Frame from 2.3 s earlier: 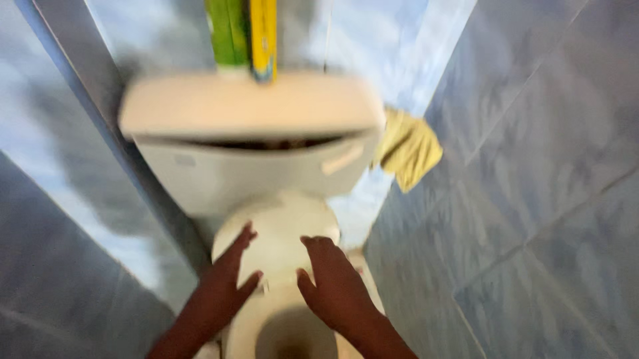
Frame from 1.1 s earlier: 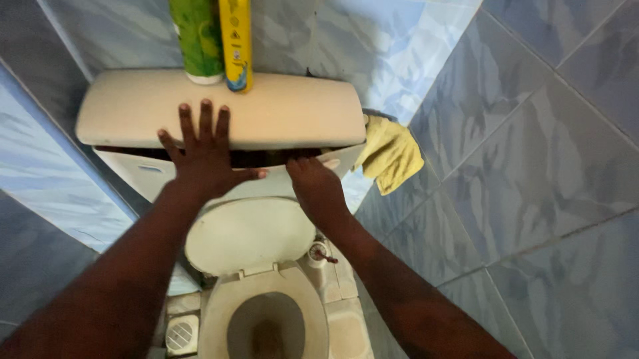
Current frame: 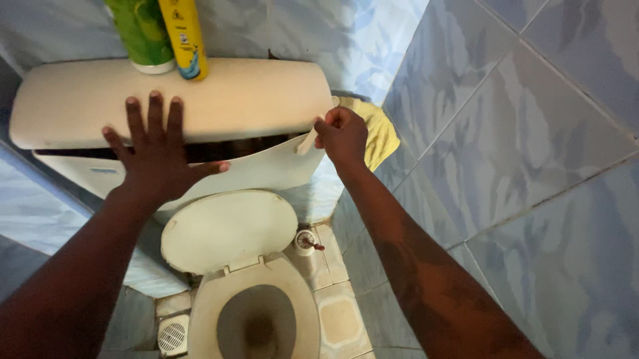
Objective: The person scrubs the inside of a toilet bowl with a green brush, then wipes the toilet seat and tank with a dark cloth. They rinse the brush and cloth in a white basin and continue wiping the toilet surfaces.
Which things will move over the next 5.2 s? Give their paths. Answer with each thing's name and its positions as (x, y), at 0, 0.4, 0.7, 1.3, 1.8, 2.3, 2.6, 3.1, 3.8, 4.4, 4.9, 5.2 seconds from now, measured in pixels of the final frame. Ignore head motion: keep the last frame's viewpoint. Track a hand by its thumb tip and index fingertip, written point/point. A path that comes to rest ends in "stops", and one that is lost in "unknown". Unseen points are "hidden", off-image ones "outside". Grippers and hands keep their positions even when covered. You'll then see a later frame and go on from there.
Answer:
left hand: (225, 172)/(176, 101) (220, 185)/(165, 113) (216, 243)/(182, 183) outside/(192, 345) outside outside outside outside outside outside outside outside
right hand: (317, 120)/(325, 128) (271, 171)/(283, 167) (256, 223)/(257, 216) outside/(265, 343) outside outside outside outside outside outside outside outside

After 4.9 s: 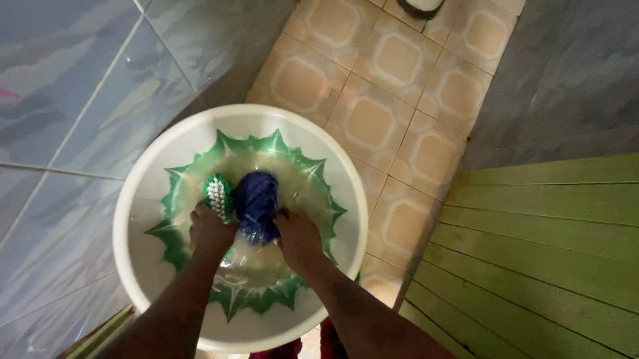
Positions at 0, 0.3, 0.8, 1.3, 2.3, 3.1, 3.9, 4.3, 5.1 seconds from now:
green scrub brush: (220, 207) (216, 225) (201, 220) (210, 204) (187, 213) (193, 159) (192, 152) (201, 136) (166, 170)
dark blue cloth: (257, 206) (269, 207) (236, 273) (280, 262) (254, 258) (277, 183) (277, 188) (309, 183) (280, 196)
left hand: (239, 224)/(202, 209) (235, 240)/(214, 243) (198, 223)/(223, 224) (216, 201)/(240, 207) (191, 204)/(218, 201) (195, 155)/(225, 146) (187, 144)/(240, 141) (190, 124)/(213, 116) (179, 162)/(180, 170)
right hand: (282, 243)/(280, 224) (294, 222)/(304, 195) (224, 261)/(228, 274) (274, 204)/(273, 225) (244, 261)/(237, 250) (255, 165)/(257, 158) (231, 191)/(246, 148) (253, 173)/(257, 157) (243, 180)/(257, 165)

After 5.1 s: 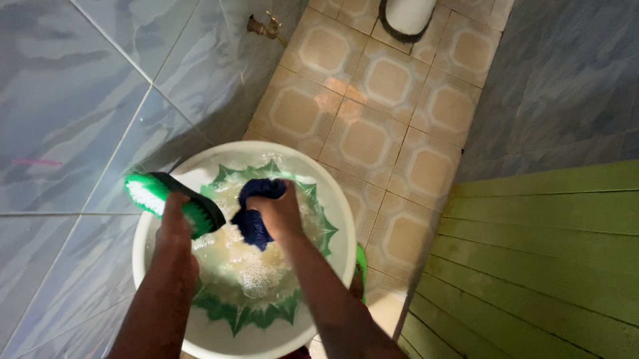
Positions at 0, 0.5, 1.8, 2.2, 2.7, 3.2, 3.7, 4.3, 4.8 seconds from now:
white basin with green pattern: (245, 252) (246, 242) hidden outside (493, 146) outside outside outside outside
green scrub brush: (174, 203) (150, 224) (75, 207) (175, 142) (219, 46) outside (215, 18) outside outside
dark blue cloth: (258, 209) (327, 192) outside (620, 253) (574, 136) outside outside outside outside
left hand: (183, 194)/(190, 202) (173, 235)/(138, 263) (119, 244)/(150, 235) (187, 172)/(181, 184) (234, 63)/(229, 74) outside (228, 6)/(227, 56) outside outside
right hand: (246, 201)/(259, 185) (329, 195)/(354, 180) outside outside (607, 102)/(619, 90) outside outside outside outside

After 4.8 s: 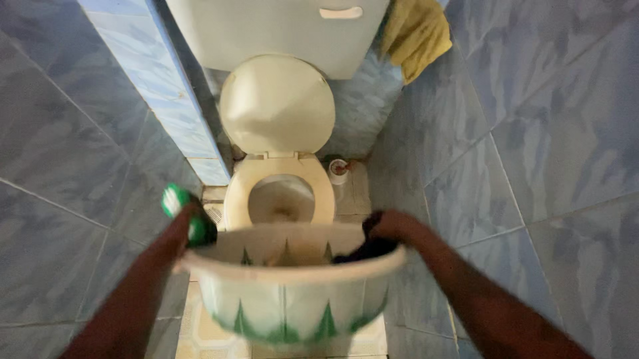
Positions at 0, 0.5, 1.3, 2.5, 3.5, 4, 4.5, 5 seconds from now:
white basin with green pattern: (292, 279) (295, 285) (275, 308) outside outside hidden hidden hidden
green scrub brush: (188, 213) (187, 223) (163, 274) outside hidden hidden hidden hidden
dark blue cloth: (370, 241) (375, 233) (348, 255) outside outside outside outside (140, 260)
left hand: (195, 211)/(198, 224) (194, 212)/(200, 237) (166, 271)/(183, 281) outside outside outside outside (31, 269)/(80, 223)
right hand: (368, 237)/(370, 237) (374, 250)/(389, 256) (356, 258)/(366, 244) outside outside outside outside/(272, 356) (194, 209)/(176, 193)

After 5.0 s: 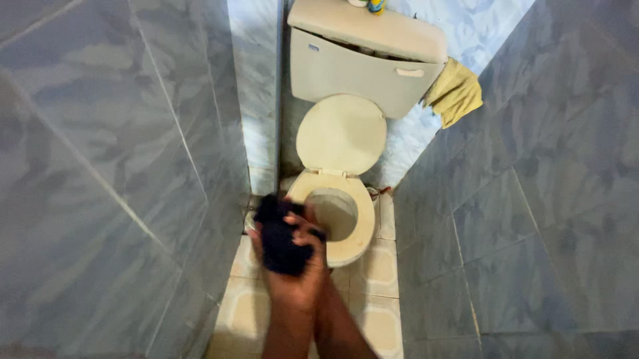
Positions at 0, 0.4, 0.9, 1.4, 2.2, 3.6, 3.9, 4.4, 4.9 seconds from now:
dark blue cloth: (285, 235) (241, 144) (241, 121) (255, 136) (270, 155) (435, 128) (434, 126) (450, 128) (463, 150)
left hand: (248, 230)/(282, 205) (254, 130)/(261, 141) (266, 147)/(254, 145) (261, 137)/(255, 146) (261, 152)/(282, 159) (451, 146)/(450, 153) (451, 157)/(442, 166) (473, 159)/(454, 160) (483, 130)/(493, 148)
right hand: (305, 209)/(288, 199) (241, 144)/(226, 128) (242, 114)/(251, 115) (268, 116)/(260, 126) (278, 157)/(283, 155) (436, 130)/(432, 124) (442, 127)/(439, 126) (445, 133)/(449, 134) (476, 144)/(456, 152)

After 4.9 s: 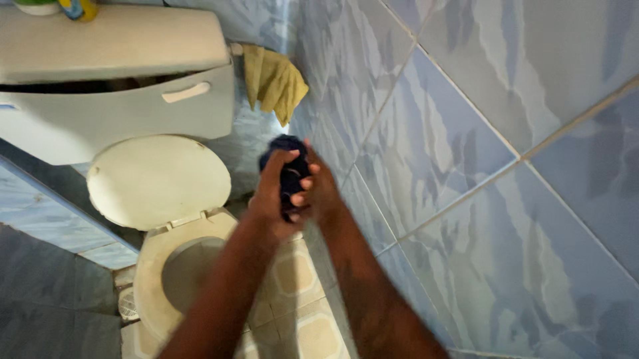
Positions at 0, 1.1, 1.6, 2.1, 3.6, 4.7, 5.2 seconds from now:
dark blue cloth: (287, 175) (136, 177) (128, 190) (156, 208) (236, 303) (250, 292) (257, 310)
left hand: (289, 149)/(313, 166) (191, 195)/(192, 210) (204, 229)/(193, 234) (140, 204)/(145, 206) (148, 311)/(144, 293) (162, 295)/(156, 275) (148, 297)/(137, 278)
right hand: (307, 154)/(292, 170) (106, 178)/(131, 177) (124, 190)/(132, 187) (163, 168)/(165, 176) (232, 287)/(240, 275) (255, 317)/(241, 314) (257, 329)/(244, 314)

